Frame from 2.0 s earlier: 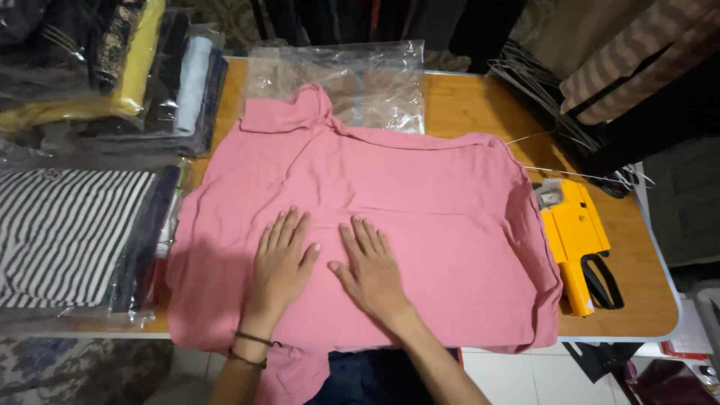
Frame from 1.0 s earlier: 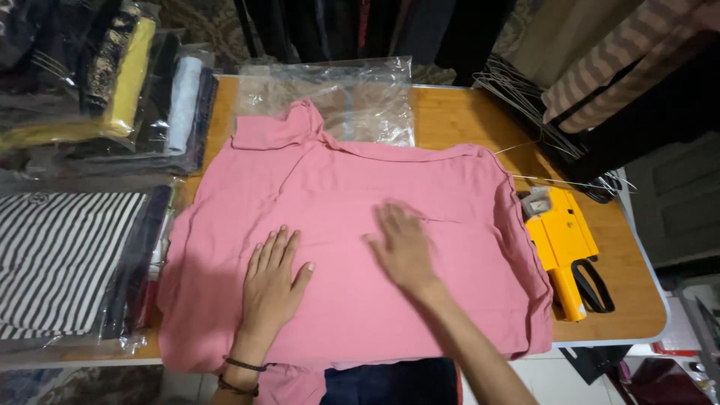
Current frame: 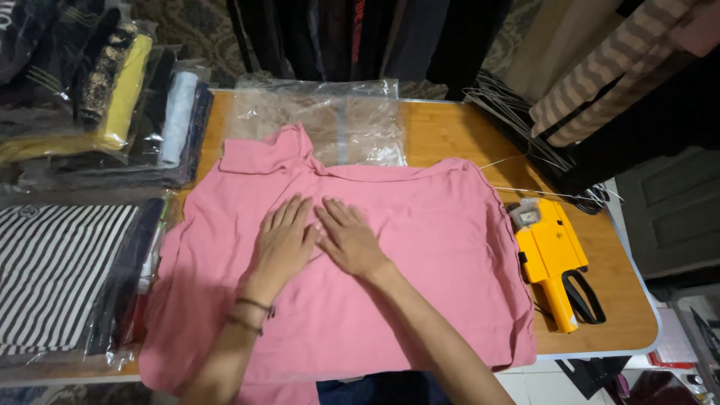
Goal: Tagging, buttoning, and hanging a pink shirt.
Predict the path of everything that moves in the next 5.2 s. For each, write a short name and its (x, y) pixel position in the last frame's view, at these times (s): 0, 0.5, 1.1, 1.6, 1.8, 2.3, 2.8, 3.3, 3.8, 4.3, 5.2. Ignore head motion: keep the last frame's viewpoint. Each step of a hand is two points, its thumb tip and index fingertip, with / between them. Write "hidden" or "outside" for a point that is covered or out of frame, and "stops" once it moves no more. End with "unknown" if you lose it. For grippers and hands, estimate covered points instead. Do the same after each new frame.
pink button-up shirt: (338, 279) (338, 279) (338, 279) (338, 279) (338, 279) (342, 264) (389, 290) (438, 280) (432, 276) (446, 277) (376, 343)
left hand: (313, 229)/(305, 202) (315, 224)/(298, 192) (311, 224)/(293, 193) (213, 205)/(184, 185) (210, 203)/(185, 184) (211, 175)/(200, 157) (329, 131)/(340, 96) (354, 175)/(368, 152) (404, 166)/(389, 161) (420, 253)/(427, 239) (309, 259)/(318, 239)
right hand: (318, 237)/(320, 205) (422, 198)/(440, 175) (383, 194)/(398, 167) (308, 317)/(319, 268) (359, 298)/(376, 253) (314, 350)/(325, 303) (272, 280)/(309, 236) (421, 242)/(402, 231) (462, 316)/(449, 302) (463, 336)/(480, 312) (483, 306)/(477, 286)

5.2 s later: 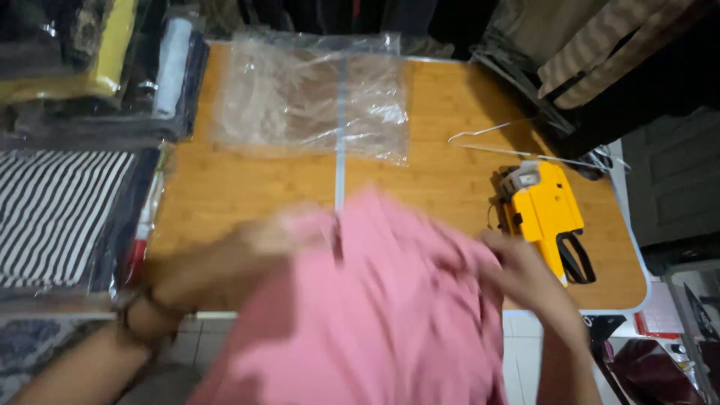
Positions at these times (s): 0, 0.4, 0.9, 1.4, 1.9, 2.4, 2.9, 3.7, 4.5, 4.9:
pink button-up shirt: (371, 309) (356, 277) (354, 261) (349, 255) (301, 316) (341, 225) (335, 228) (335, 234) (333, 231) (342, 241)
left hand: (305, 225)/(315, 204) (257, 173)/(247, 169) (257, 158)/(240, 154) (153, 156)/(140, 144) (81, 263)/(76, 254) (210, 98)/(192, 89) (229, 265)/(204, 258) (215, 309)/(199, 297) (227, 273)/(224, 258) (308, 120)/(292, 102)
right hand: (480, 276)/(476, 257) (450, 203)/(457, 208) (427, 175)/(436, 165) (516, 233)/(493, 197) (498, 308)/(493, 300) (477, 112)/(485, 126) (432, 253)/(447, 223) (467, 264)/(473, 252) (421, 240)/(428, 220) (361, 122)/(375, 106)

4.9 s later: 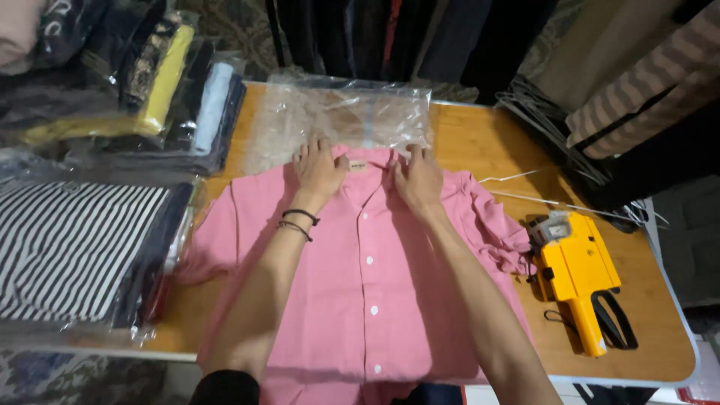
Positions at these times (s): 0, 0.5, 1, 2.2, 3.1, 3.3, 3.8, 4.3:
left hand: (344, 156)/(329, 139) (340, 140)/(337, 128) (296, 281)/(275, 248) (269, 291)/(242, 261) (325, 219)/(306, 190) stops
right hand: (396, 161)/(410, 147) (405, 145)/(412, 137) (419, 286)/(437, 249) (452, 291)/(472, 260) (448, 210)/(471, 189) (428, 200)/(442, 177) (499, 236)/(517, 206) (557, 193)/(566, 192)

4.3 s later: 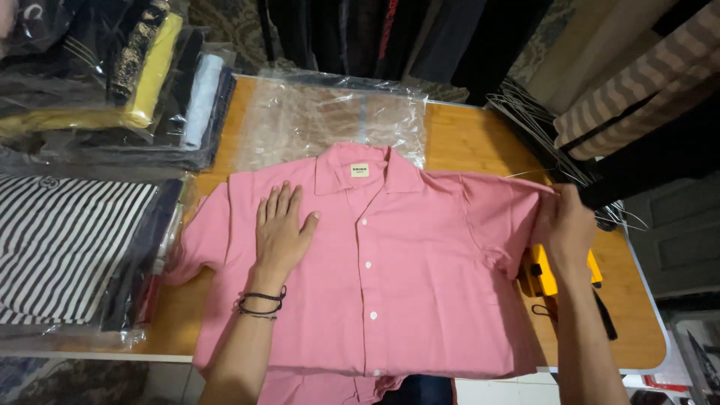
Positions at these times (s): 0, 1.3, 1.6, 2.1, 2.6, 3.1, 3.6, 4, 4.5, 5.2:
yellow price label gun: (574, 268) (600, 253) (646, 262) (478, 236) (378, 206) stops
left hand: (316, 215)/(297, 185) (539, 265)/(548, 239) (545, 242)/(547, 223) (420, 205)/(411, 201) (323, 190)/(323, 193) (329, 202)/(330, 202) (329, 202)/(327, 207) (329, 205)/(328, 209) stops
right hand: (546, 191)/(554, 190) (572, 293)/(615, 271) (615, 311)/(659, 288) (492, 280)/(479, 232) (400, 226)/(395, 194) (397, 235)/(395, 195) stops

